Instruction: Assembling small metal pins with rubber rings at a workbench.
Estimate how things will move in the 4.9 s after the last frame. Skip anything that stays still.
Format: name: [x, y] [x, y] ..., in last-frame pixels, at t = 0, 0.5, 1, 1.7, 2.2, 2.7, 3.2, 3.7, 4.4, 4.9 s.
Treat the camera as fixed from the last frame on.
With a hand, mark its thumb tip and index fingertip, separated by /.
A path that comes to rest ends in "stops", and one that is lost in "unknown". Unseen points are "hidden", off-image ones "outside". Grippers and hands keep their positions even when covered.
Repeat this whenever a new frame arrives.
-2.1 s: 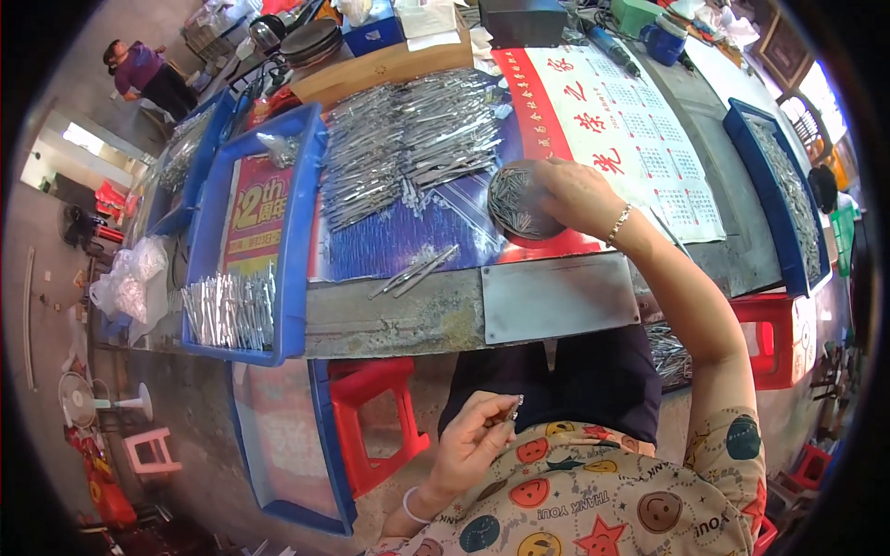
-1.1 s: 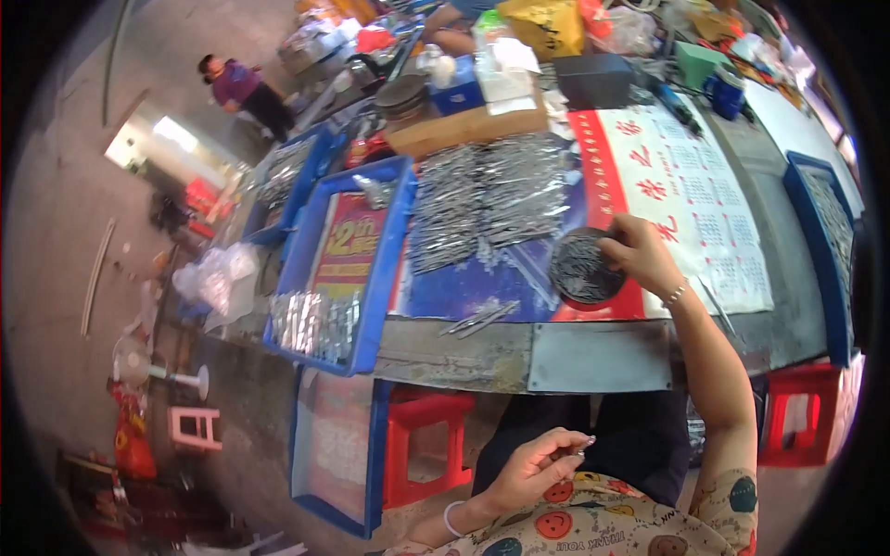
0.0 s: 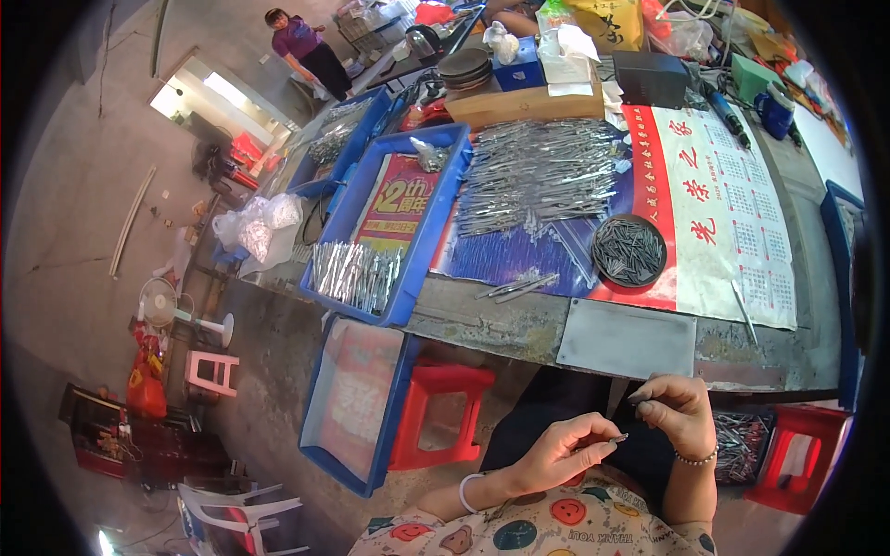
slim silver metal rod: [612, 439] [609, 433] [603, 434] [595, 430] [599, 439] [602, 427] [598, 433] [600, 430] [536, 270] [513, 119]
small dark metal pin: [636, 403] [629, 414] [629, 423] [620, 422] [617, 434] [616, 426] [608, 431] [609, 429] hidden hidden
left hand: [607, 450]/[617, 440] [602, 444]/[613, 433] [597, 440]/[606, 432] [596, 435]/[601, 426] [591, 444]/[598, 434] [592, 434]/[598, 420] [585, 441]/[596, 425] [586, 439]/[597, 422] [525, 271]/[526, 263] [512, 117]/[509, 114]
right hand: [640, 408]/[636, 398] [638, 420]/[636, 408] [636, 426]/[641, 415] [627, 422]/[632, 411] [623, 436]/[632, 422] [625, 421]/[630, 418] [614, 429]/[625, 434] [612, 424]/[625, 432] [675, 360]/[682, 357] [669, 374]/[675, 368]

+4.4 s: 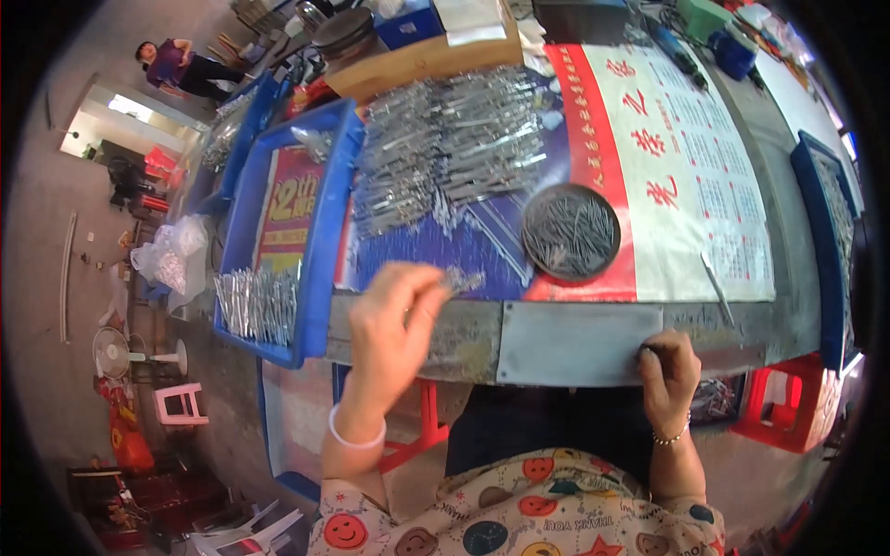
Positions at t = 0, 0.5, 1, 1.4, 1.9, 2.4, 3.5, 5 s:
slim silver metal rod: [451, 285] [407, 78] hidden hidden hidden hidden hidden hidden
left hand: [436, 288]/[434, 279] [405, 76]/[401, 73] [396, 74]/[396, 70] [415, 157]/[419, 146] [440, 331]/[442, 315] [493, 365]/[501, 348] [429, 349]/[432, 334] [431, 292]/[422, 282]

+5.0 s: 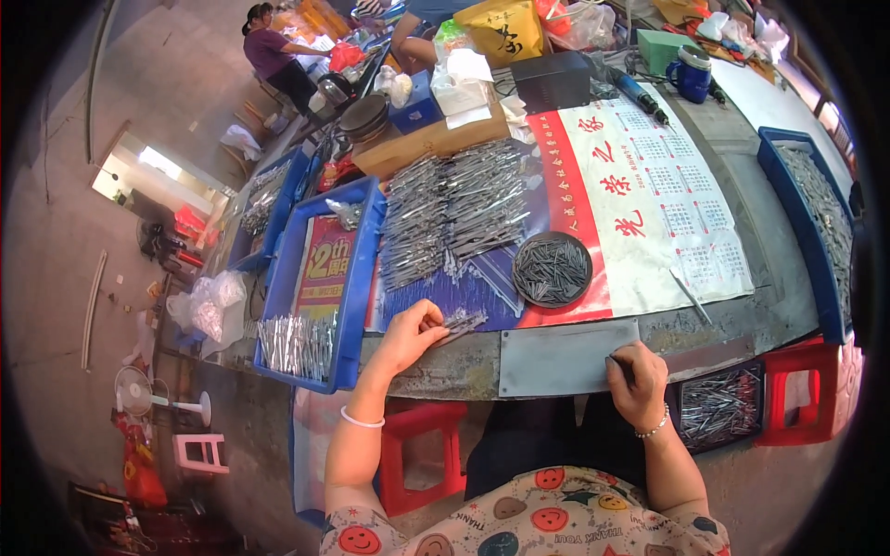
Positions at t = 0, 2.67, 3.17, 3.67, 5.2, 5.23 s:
slim silver metal rod: [445, 325] hidden [462, 455] [537, 443] [546, 450] [546, 450]
small dark metal pin: hidden hidden [562, 252] [578, 295] [562, 440] [562, 441]
right hand: [610, 362]/[619, 360] [575, 263]/[567, 250] [567, 253]/[568, 249] [578, 299]/[578, 305] [571, 445]/[570, 425] [571, 445]/[570, 425]

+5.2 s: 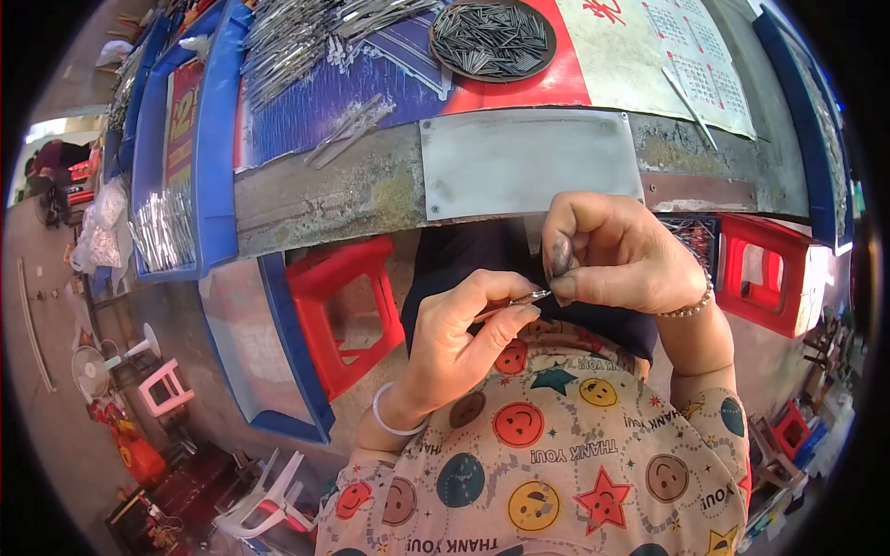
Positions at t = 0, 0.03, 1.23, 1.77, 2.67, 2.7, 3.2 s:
slim silver metal rod: [516, 303] [516, 304] [525, 314] [511, 328] [517, 319] [518, 317] [521, 298]
small dark metal pin: [548, 292] [548, 293] [542, 301] [536, 287] [539, 281] [540, 279] [540, 258]
left hand: [528, 314]/[523, 294] [527, 313]/[523, 295] [527, 315]/[539, 316] [511, 293]/[536, 305] [516, 288]/[540, 295] [516, 287]/[541, 294] [514, 267]/[542, 275]
right hand: [563, 299]/[559, 266] [562, 300]/[559, 266] [555, 284]/[555, 278] [538, 272]/[545, 275] [540, 264]/[546, 270] [540, 264]/[546, 269] [544, 241]/[545, 249]

